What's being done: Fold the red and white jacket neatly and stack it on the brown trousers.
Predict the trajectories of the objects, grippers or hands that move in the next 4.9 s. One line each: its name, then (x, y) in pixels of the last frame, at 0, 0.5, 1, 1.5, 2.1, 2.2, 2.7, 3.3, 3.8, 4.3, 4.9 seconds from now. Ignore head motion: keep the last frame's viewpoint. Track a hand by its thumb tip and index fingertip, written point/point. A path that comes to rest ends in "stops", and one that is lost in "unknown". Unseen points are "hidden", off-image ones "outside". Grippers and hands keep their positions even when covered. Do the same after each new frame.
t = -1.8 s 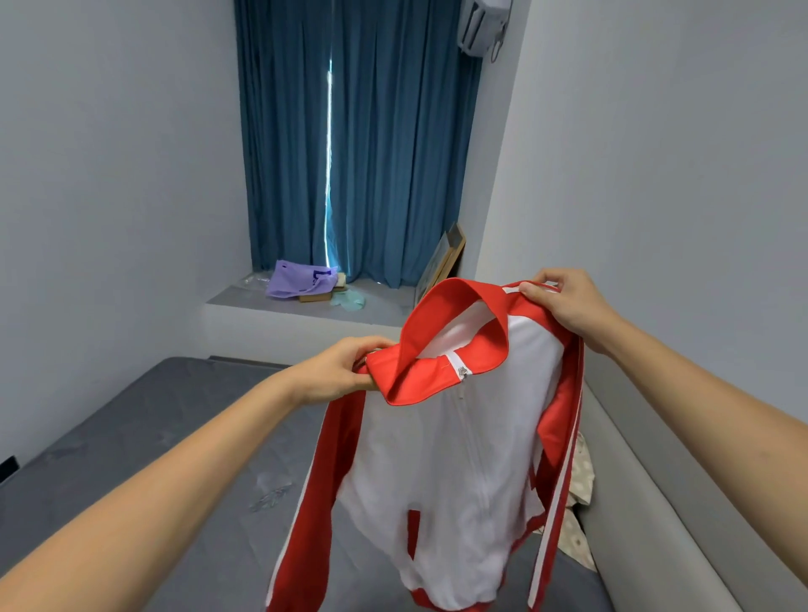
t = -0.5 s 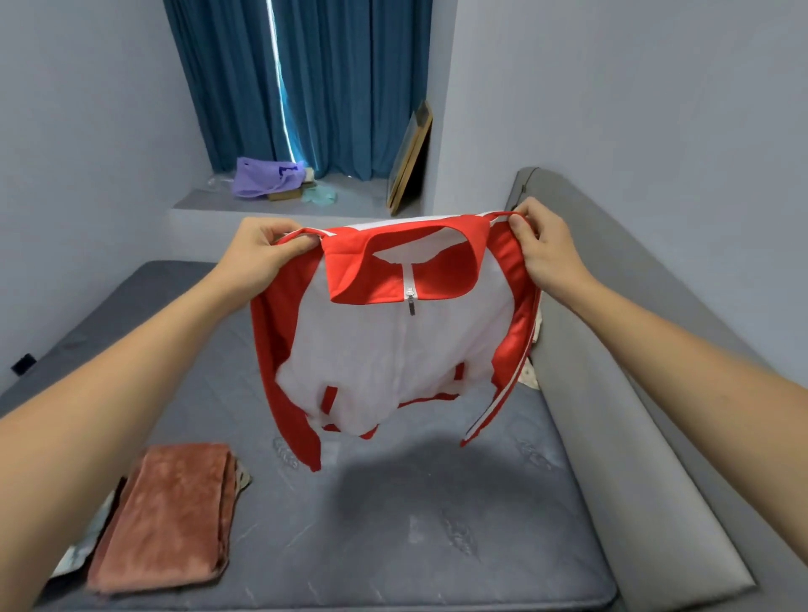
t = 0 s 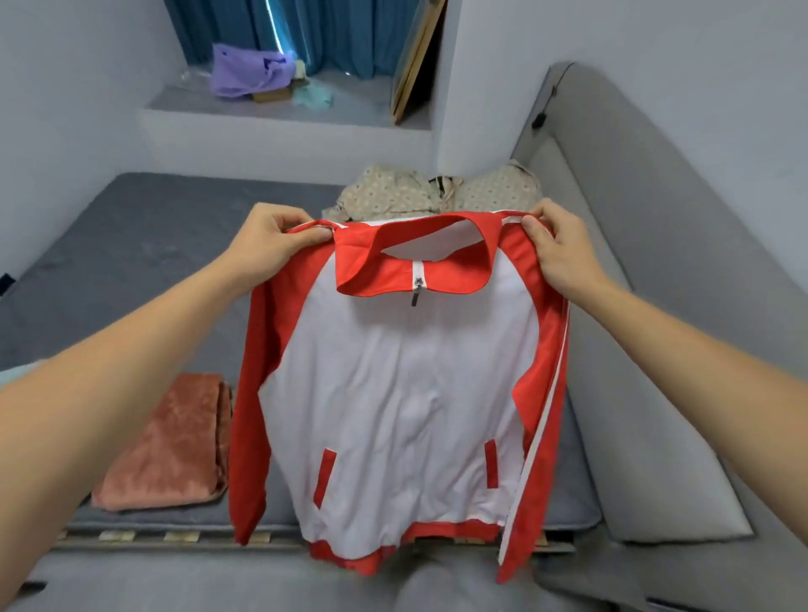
red and white jacket: (404, 391) (397, 377) (394, 385) (400, 384) (409, 381) (410, 379) (421, 377) (413, 378) (396, 384) (373, 362) (339, 350)
left hand: (328, 233)/(322, 243) (363, 291)/(360, 296) (383, 325)/(380, 312) (427, 338)/(433, 327) (470, 330)/(466, 330) (472, 326)/(469, 327) (486, 317)/(482, 317) (437, 322)/(439, 308) (331, 346)/(326, 330) (298, 346)/(299, 347) (258, 322)/(253, 325)
right hand: (527, 219)/(527, 233) (450, 295)/(450, 299) (411, 313)/(409, 303) (452, 346)/(454, 329) (489, 343)/(486, 341) (495, 342)/(492, 339) (527, 330)/(523, 327) (456, 325)/(453, 312) (348, 336)/(343, 321) (317, 331)/(315, 330) (281, 318)/(289, 320)

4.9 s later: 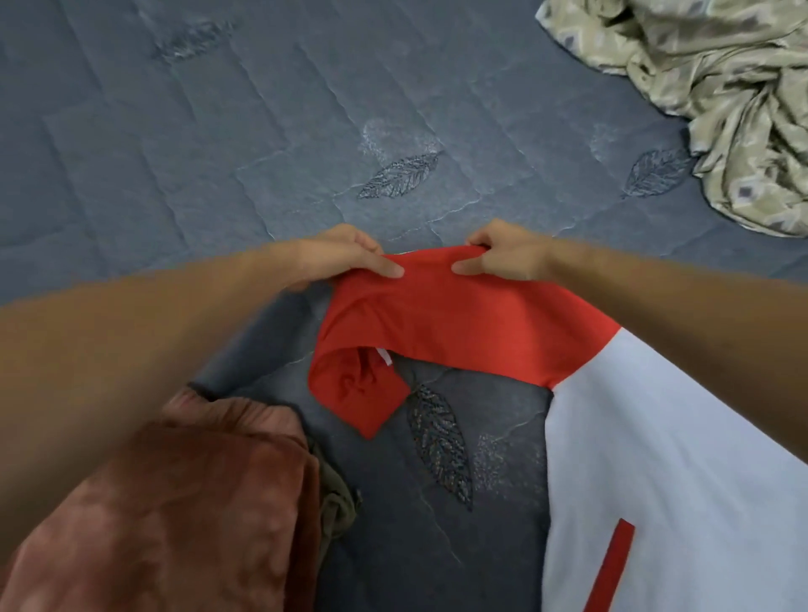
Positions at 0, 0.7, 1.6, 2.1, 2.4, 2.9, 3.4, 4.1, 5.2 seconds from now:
red and white jacket: (656, 448) (605, 444) (689, 454) (783, 479) (789, 466) (739, 501) (557, 446) (602, 432) (603, 410)
left hand: (402, 277)/(387, 281) (282, 245)/(273, 216) outside outside outside (702, 319)/(689, 321) (265, 236)/(255, 242) (422, 271)/(413, 262) (495, 261)/(508, 237)
right hand: (451, 268)/(465, 273) (433, 251)/(438, 237) outside outside outside (739, 333)/(742, 326) (305, 244)/(326, 246) (441, 274)/(454, 268) (653, 260)/(646, 258)

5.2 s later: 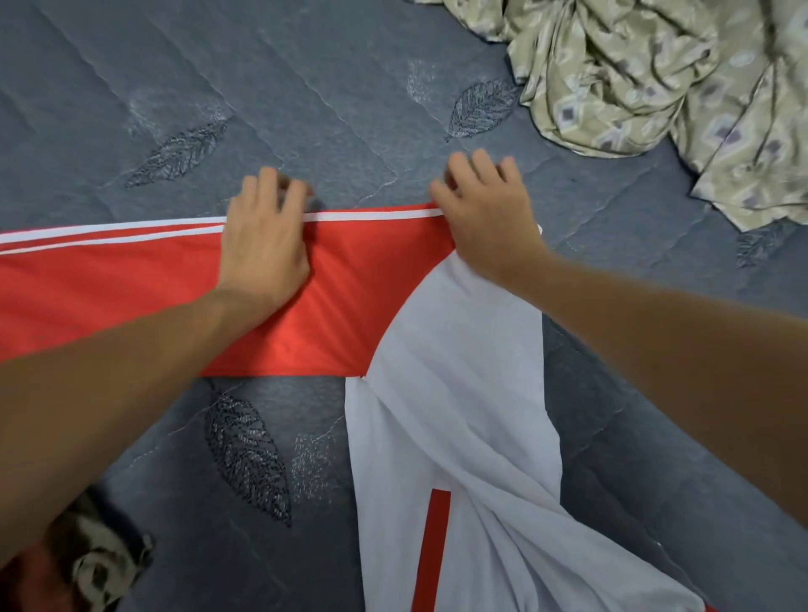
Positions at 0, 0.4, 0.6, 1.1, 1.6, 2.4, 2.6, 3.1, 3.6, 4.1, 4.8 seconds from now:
red and white jacket: (448, 379) (447, 394) (442, 422) (453, 444) (450, 509) (444, 527) (448, 562) (429, 538) (396, 387) (407, 388) (447, 378)
left hand: (292, 235)/(300, 205) (388, 298)/(394, 247) (389, 301)/(381, 249) outside outside outside outside (195, 601)/(140, 532) outside (35, 283)/outside (159, 314)/(146, 314)
right hand: (463, 205)/(456, 203) (451, 278)/(449, 233) (459, 303)/(461, 254) outside/(559, 554) outside outside outside outside/(414, 520) (107, 340)/(151, 265) (119, 268)/(151, 264) (162, 310)/(199, 276)

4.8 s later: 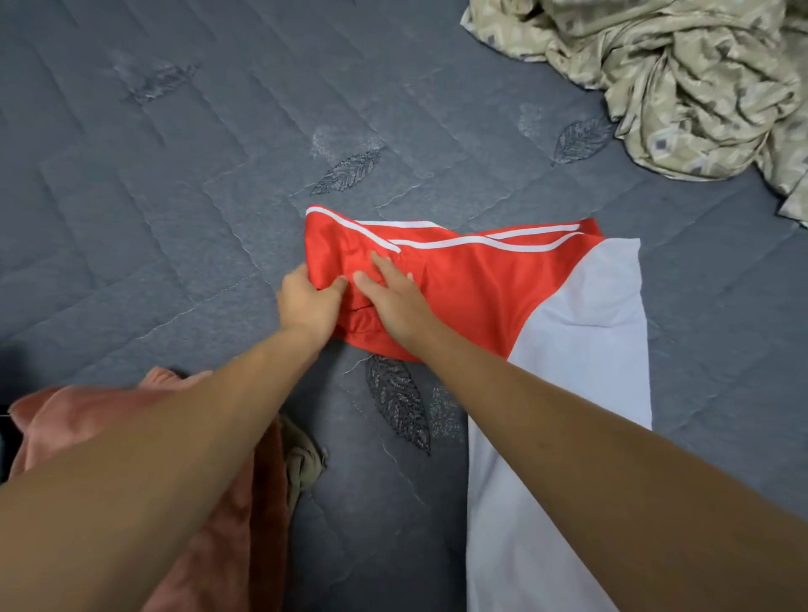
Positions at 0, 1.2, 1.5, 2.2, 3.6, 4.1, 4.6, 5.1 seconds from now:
red and white jacket: (555, 353) (541, 418) (541, 418) (541, 408) (532, 380) (536, 476) (522, 372) (528, 372)
left hand: (345, 281)/(337, 280) (521, 594)/(523, 522) outside outside (497, 598)/(553, 545) outside (552, 457)/(528, 392) (568, 449)/(516, 372)
right hand: (356, 275)/(370, 257) (596, 589)/(583, 523) outside outside outside/(609, 549) outside (597, 458)/(591, 399) (603, 423)/(654, 358)

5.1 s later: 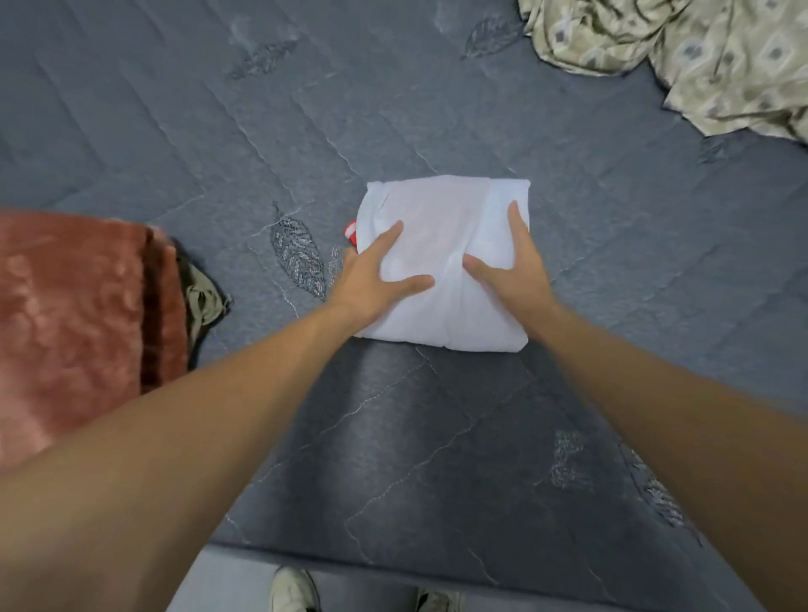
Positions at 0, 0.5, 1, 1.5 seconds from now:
red and white jacket: (442, 262) (404, 257) (126, 274) (137, 345)
left hand: (432, 278)/(398, 224) (342, 264)/(307, 213) outside outside
right hand: (464, 258)/(516, 208) (406, 252)/(453, 179) outside/(9, 185) outside/(1, 292)

